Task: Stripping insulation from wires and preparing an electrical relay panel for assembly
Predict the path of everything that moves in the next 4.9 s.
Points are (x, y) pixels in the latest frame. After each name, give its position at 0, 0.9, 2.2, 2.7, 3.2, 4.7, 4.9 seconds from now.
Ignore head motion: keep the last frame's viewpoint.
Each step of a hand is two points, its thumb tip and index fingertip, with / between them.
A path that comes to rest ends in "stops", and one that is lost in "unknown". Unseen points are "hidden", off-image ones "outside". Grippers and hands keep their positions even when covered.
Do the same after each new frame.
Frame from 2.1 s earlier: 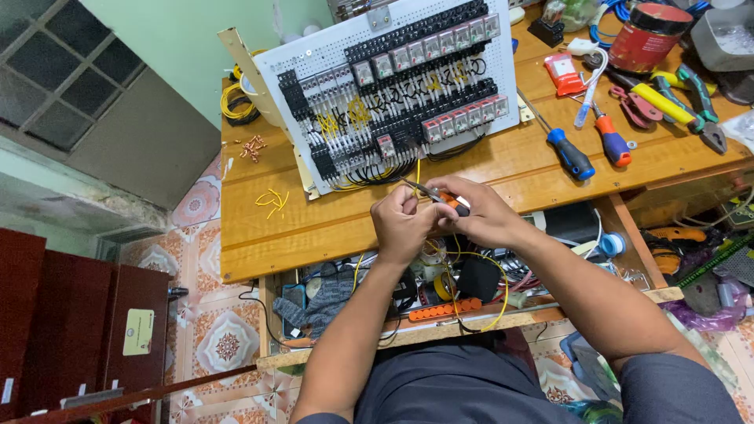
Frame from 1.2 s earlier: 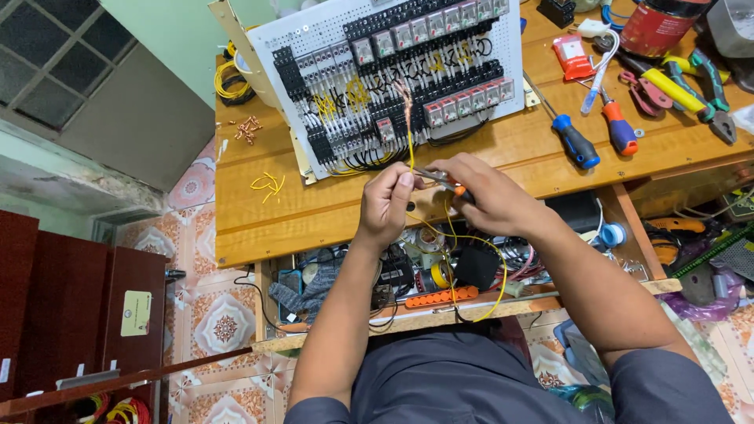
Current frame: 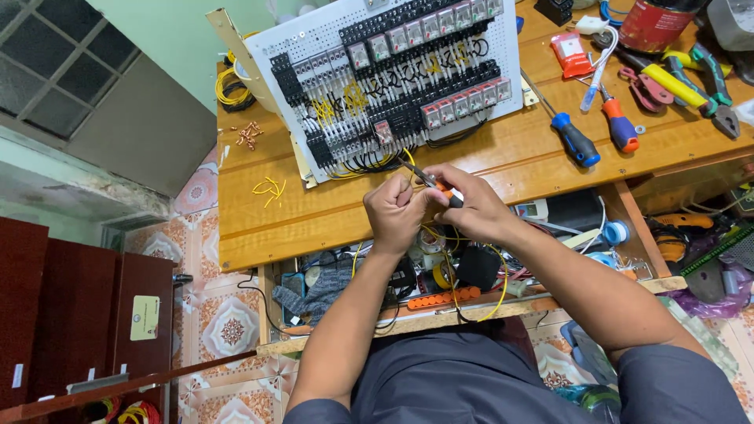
orange-handled wire snips: (439, 187) (466, 180) (457, 176) (457, 176) (457, 176) (442, 168) (452, 173)
long yellow wire: (412, 179) (418, 228) (402, 243) (411, 248) (415, 240) (406, 231) (407, 231)
left hand: (445, 188)/(402, 207) (411, 181)/(416, 197) (410, 185)/(401, 193) (410, 181)/(412, 188) (405, 180)/(418, 184) (383, 168)/(398, 168) (394, 172)/(404, 170)
right hand: (434, 217)/(414, 176) (465, 203)/(462, 165) (448, 174)/(456, 180) (459, 150)/(468, 155) (447, 185)/(437, 152) (441, 191)/(427, 168) (446, 187)/(431, 152)

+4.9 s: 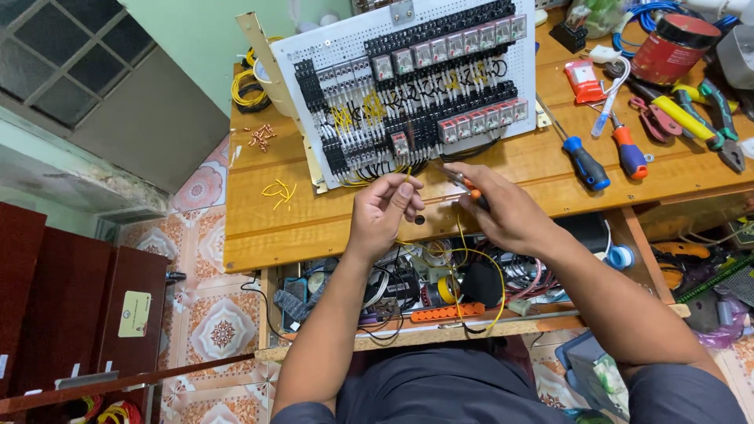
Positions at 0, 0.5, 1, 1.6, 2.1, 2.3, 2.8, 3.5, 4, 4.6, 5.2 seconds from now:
orange-handled wire snips: (470, 188) (448, 198) (446, 196) (454, 196) (452, 199) (452, 198) (460, 198) (453, 201) (450, 201) (453, 199) (454, 185)
long yellow wire: (419, 243) (424, 193) (423, 188) (426, 190) (423, 188) (422, 187) (435, 181) (428, 189) stops
left hand: (410, 183)/(421, 183) (424, 197)/(428, 197) (421, 192)/(424, 191) (458, 219)/(430, 205) (443, 193)/(406, 218) (445, 194)/(405, 219) (430, 193)/(440, 194) (456, 202)/(421, 212) (450, 199)/(414, 215) (449, 198)/(411, 215) (430, 184)/(432, 187)
right hand: (460, 202)/(448, 167) (455, 210)/(437, 178) (454, 220)/(438, 181) (453, 215)/(443, 180) (446, 216)/(433, 181) (445, 216)/(434, 181) (454, 214)/(436, 179) (446, 218)/(430, 184) (440, 220)/(430, 190) (440, 223)/(437, 189) (457, 201)/(443, 167)

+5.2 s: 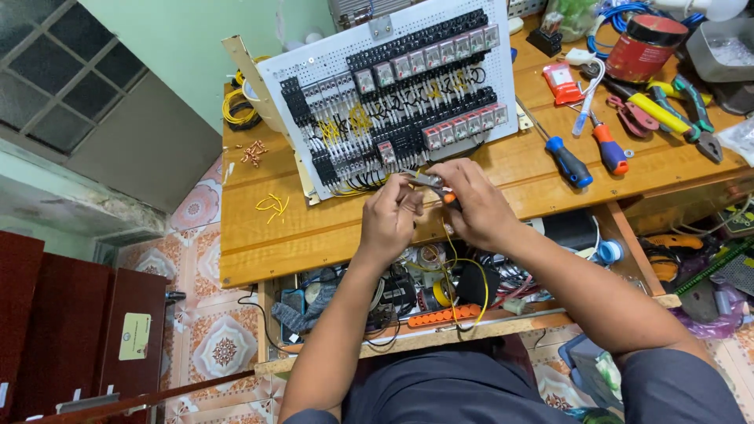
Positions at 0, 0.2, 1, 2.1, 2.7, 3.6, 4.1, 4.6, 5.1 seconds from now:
orange-handled wire snips: (441, 188) (440, 190) (450, 183) (306, 181) (481, 170) (514, 156) (515, 157) (505, 156) (459, 196)
long yellow wire: (416, 191) (414, 194) (421, 190) (422, 274) (440, 203) (431, 197) (434, 196) (422, 247) (412, 188)
left hand: (418, 189)/(420, 192) (421, 192)/(426, 190) (425, 182)/(388, 206) (395, 186)/(396, 194) (441, 210)/(448, 206) (425, 200)/(426, 200) (431, 201)/(432, 200) (401, 190)/(405, 189) (406, 193)/(406, 190)
right hand: (446, 204)/(430, 172) (451, 204)/(433, 173) (439, 204)/(435, 171) (310, 194)/(283, 172) (445, 199)/(450, 165) (479, 167)/(490, 145) (478, 169)/(488, 147) (486, 161)/(485, 141) (455, 206)/(445, 174)

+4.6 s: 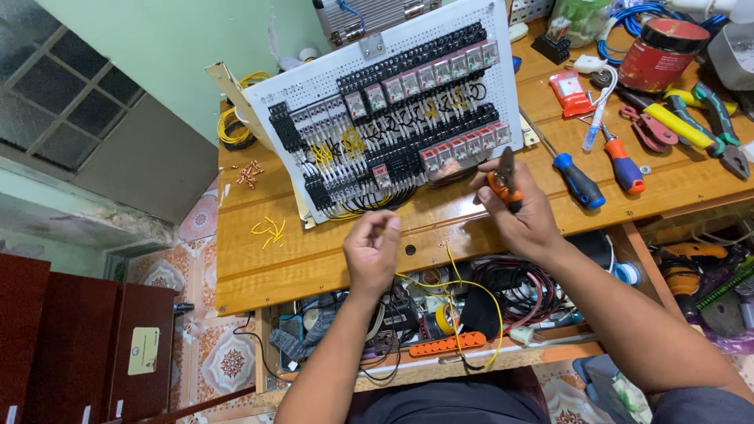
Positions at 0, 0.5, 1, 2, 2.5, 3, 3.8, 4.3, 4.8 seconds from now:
orange-handled wire snips: (504, 184) (455, 227) (445, 232) (442, 245) (437, 240) (436, 238) (441, 228) stops
long yellow wire: (417, 280) (404, 220) (421, 222) (416, 232) (415, 229) (414, 227) (416, 219) stops
left hand: (395, 219)/(398, 218) (397, 225)/(398, 222) (415, 229)/(415, 227) (437, 239)/(412, 252) (427, 231)/(404, 249) (421, 227)/(400, 251) (415, 224)/(416, 239) (441, 229)/(409, 246) (436, 221)/(402, 248)
right hand: (483, 189)/(482, 168) (451, 237)/(439, 203) (443, 243)/(433, 211) (438, 258)/(420, 226) (436, 256)/(419, 222) (431, 259)/(418, 222) (448, 232)/(439, 202) (446, 248)/(426, 213) (436, 256)/(418, 212)

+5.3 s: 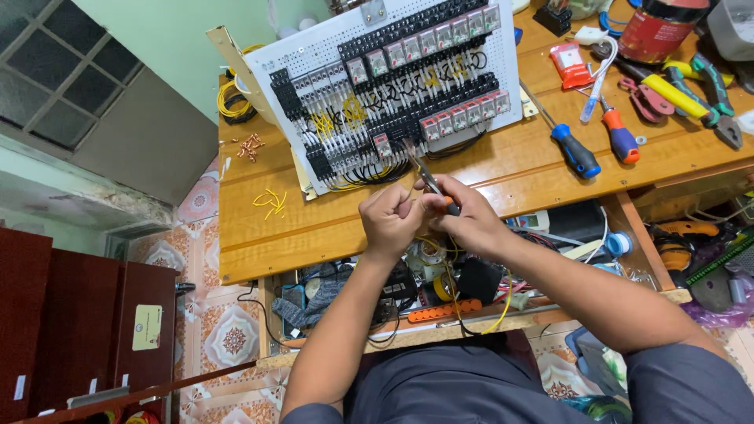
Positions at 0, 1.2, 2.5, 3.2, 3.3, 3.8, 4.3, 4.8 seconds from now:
orange-handled wire snips: (438, 192) (444, 197) (453, 198) (471, 189) (476, 178) stops
long yellow wire: (413, 190) (414, 188) (412, 253) (412, 261) (416, 264) (435, 199) stops
left hand: (431, 193)/(401, 216) (453, 200)/(407, 212) (408, 193)/(387, 213) (392, 183)/(409, 192) (409, 188)/(418, 196) (434, 203)/(439, 215) (426, 199)/(424, 207) (421, 199)/(425, 198)
right hand: (430, 219)/(414, 186) (442, 221)/(423, 184) (464, 225)/(437, 205) (464, 209)/(465, 170) (458, 192)/(455, 162) (443, 187)/(442, 182) (444, 195)/(444, 199) (444, 197)/(448, 196)

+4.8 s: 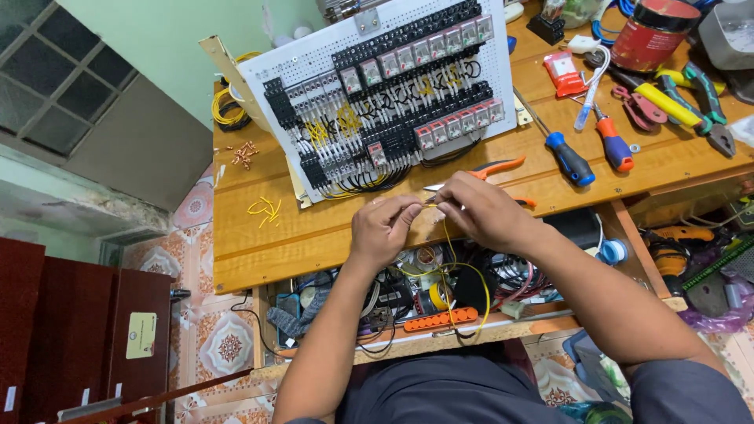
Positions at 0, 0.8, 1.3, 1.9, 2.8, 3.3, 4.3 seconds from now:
long yellow wire: (426, 205) (434, 203) (406, 210) (413, 202) (408, 209) (424, 212) (423, 214)
left hand: (417, 205)/(421, 204) (434, 204)/(434, 200) (398, 194)/(408, 187) (410, 197)/(413, 195) (410, 197)/(411, 193) (424, 210)/(427, 203) (420, 202)/(425, 193)
right hand: (440, 203)/(445, 202) (441, 197)/(440, 196) (462, 167)/(463, 168) (462, 164)/(461, 164) (452, 175)/(455, 160) (436, 207)/(427, 209) (424, 220)/(424, 220)

